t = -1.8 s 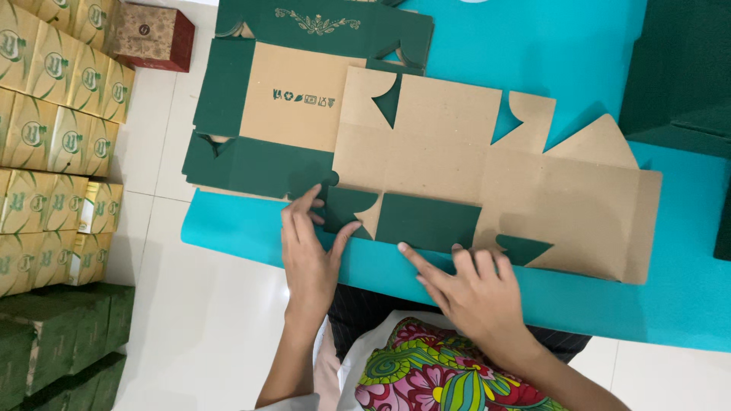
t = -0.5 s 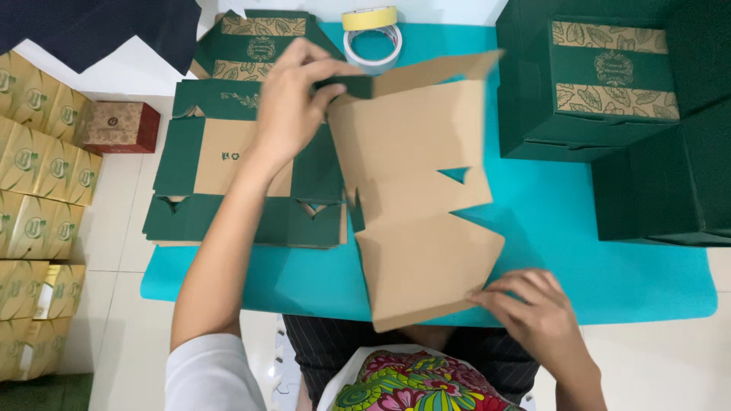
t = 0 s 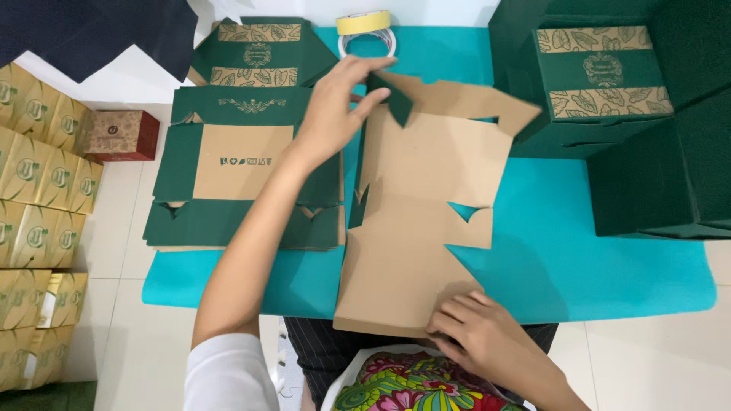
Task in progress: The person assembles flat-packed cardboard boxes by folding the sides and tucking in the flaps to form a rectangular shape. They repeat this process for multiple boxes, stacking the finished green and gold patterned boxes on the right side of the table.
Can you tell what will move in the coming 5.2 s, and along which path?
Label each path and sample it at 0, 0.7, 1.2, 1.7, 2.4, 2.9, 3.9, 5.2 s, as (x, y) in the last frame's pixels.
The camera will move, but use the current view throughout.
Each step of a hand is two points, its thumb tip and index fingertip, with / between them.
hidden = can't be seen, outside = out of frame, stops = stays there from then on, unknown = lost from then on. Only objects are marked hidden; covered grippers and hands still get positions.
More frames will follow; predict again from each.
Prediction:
green and gold cardboard box: (425, 200) (419, 201) (371, 178) (361, 170) (377, 201) (379, 202) (379, 201) (384, 191)
left hand: (385, 88)/(393, 59) (342, 289)/(330, 285) (264, 209)/(264, 204) (298, 253)/(274, 204) (270, 245)/(270, 241) (281, 232)/(262, 225) (337, 257)/(330, 230) (376, 281)/(386, 236)
right hand: (433, 337)/(436, 334) (487, 185)/(486, 161) (468, 208)/(466, 179) (389, 262)/(380, 231) (355, 294)/(354, 266) (315, 237)/(312, 231) (393, 238)/(376, 217) (412, 268)/(402, 237)

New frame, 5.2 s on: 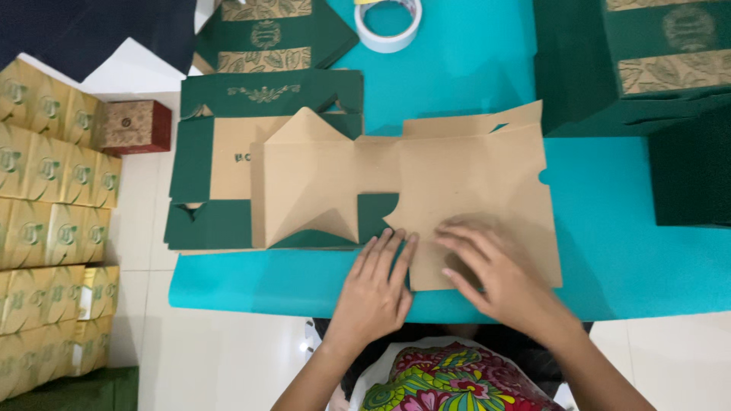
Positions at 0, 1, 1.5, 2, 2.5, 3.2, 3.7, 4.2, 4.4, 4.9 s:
left hand: (406, 285)/(415, 238) (414, 221)/(405, 192) (443, 268)/(440, 235) (500, 269)/(489, 222) (504, 280)/(503, 241) (466, 251)/(475, 217) (433, 233)/(426, 221) (453, 238)/(444, 238) (453, 235)/(444, 235) (450, 232)/(444, 233)
right hand: (445, 273)/(433, 239) (495, 238)/(496, 226) (483, 268)/(466, 236) (504, 307)/(518, 223) (536, 238)/(553, 196) (524, 234)/(554, 191) (538, 242)/(541, 241) (519, 241)/(526, 240) (520, 232)/(526, 235) (523, 233)/(520, 235)

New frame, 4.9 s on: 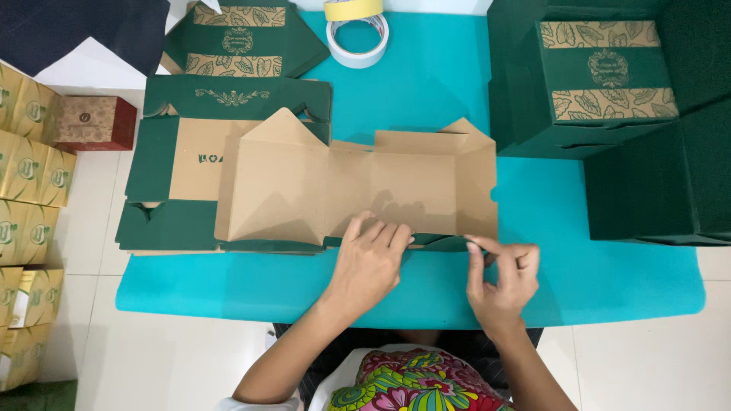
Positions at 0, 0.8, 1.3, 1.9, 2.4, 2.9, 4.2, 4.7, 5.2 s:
green and gold cardboard box: (365, 186) (367, 187) (363, 186) (363, 189) (350, 203) (357, 205) (408, 182) (416, 187) (441, 170)
left hand: (409, 237)/(403, 238) (404, 244)/(407, 243) (410, 248)/(411, 245) (336, 266)/(342, 261) (369, 270)/(378, 262) (389, 263)/(403, 253) (347, 221)/(352, 238) (448, 293)/(428, 269) (376, 244)/(376, 241)
right hand: (475, 240)/(472, 242) (467, 241)/(462, 238) (446, 255)/(447, 253) (457, 254)/(441, 247) (439, 260)/(436, 258) (442, 263)/(433, 262) (502, 234)/(487, 215) (461, 213)/(443, 180) (466, 217)/(460, 218)

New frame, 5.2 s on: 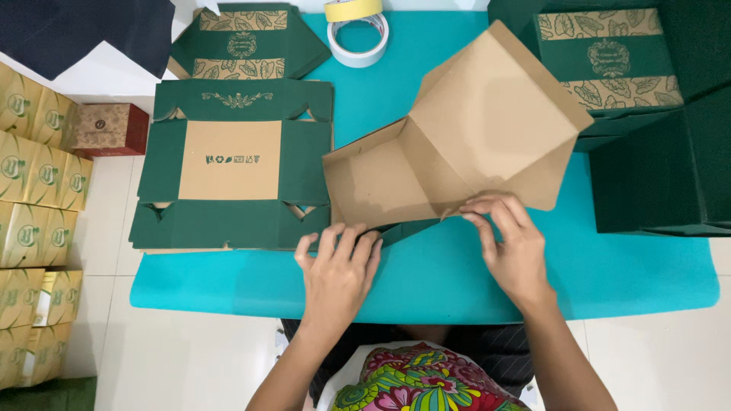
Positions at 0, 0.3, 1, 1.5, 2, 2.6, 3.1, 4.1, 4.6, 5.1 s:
green and gold cardboard box: (440, 166) (446, 165) (452, 166) (447, 169) (432, 173) (432, 174) (433, 174) (427, 218) (426, 214) (424, 243)
left hand: (377, 241)/(377, 238) (376, 236)/(374, 233) (396, 262)/(397, 255) (388, 255)/(396, 257) (402, 263)/(393, 261) (391, 253)/(386, 258) (387, 261)/(381, 265) (375, 258)/(349, 209) (353, 188)/(344, 152) (329, 224)/(346, 207)
right hand: (466, 212)/(460, 214) (476, 213)/(478, 215) (462, 223)/(462, 219) (455, 222)/(451, 225) (440, 234)/(427, 241) (430, 241)/(447, 242) (434, 241)/(446, 245) (475, 235)/(465, 225) (502, 178)/(550, 121) (519, 205)/(523, 194)

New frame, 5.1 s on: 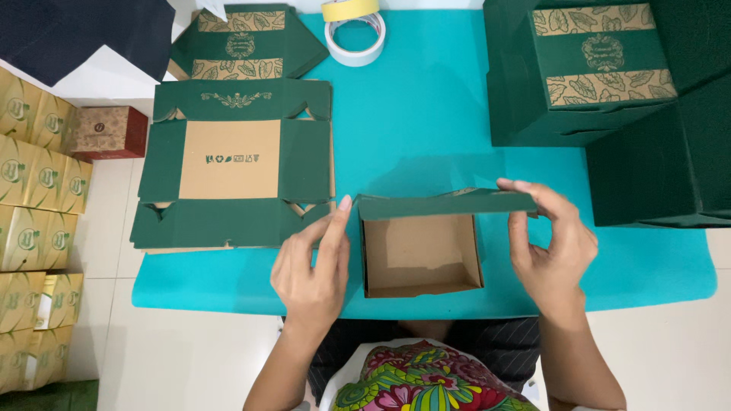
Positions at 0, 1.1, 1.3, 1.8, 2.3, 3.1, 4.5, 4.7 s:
green and gold cardboard box: (425, 237) (423, 227) (422, 231) (419, 231) (419, 229) (418, 226) stops
left hand: (331, 220)/(348, 202) (352, 258)/(351, 224) (350, 260)/(356, 221) (353, 262)/(358, 221) (371, 282)/(376, 243) (354, 267)/(371, 242) (365, 274)/(376, 251) (367, 274)/(377, 249)
right hand: (518, 200)/(522, 188) (490, 254)/(484, 218) (482, 256)/(481, 223) (461, 295)/(470, 227) (470, 278)/(458, 248) (470, 276)/(458, 246) (469, 273)/(452, 247) (467, 275)/(447, 245)

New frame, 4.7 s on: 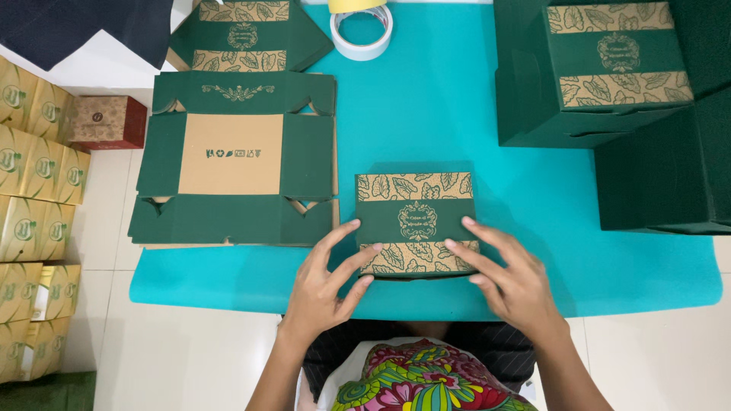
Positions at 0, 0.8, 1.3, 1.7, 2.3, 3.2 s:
green and gold cardboard box: (418, 224) (413, 222) (408, 230) (459, 198) (642, 59) (658, 13)
left hand: (368, 273)/(379, 248) (403, 218)/(402, 165) (347, 264)/(331, 228) (390, 251)/(383, 225) (557, 162)/(546, 78) (556, 107)/(576, 33)
right hand: (470, 276)/(450, 245) (422, 219)/(431, 169) (471, 277)/(489, 228) (501, 272)/(555, 226) (612, 141)/outside (548, 133)/(645, 82)

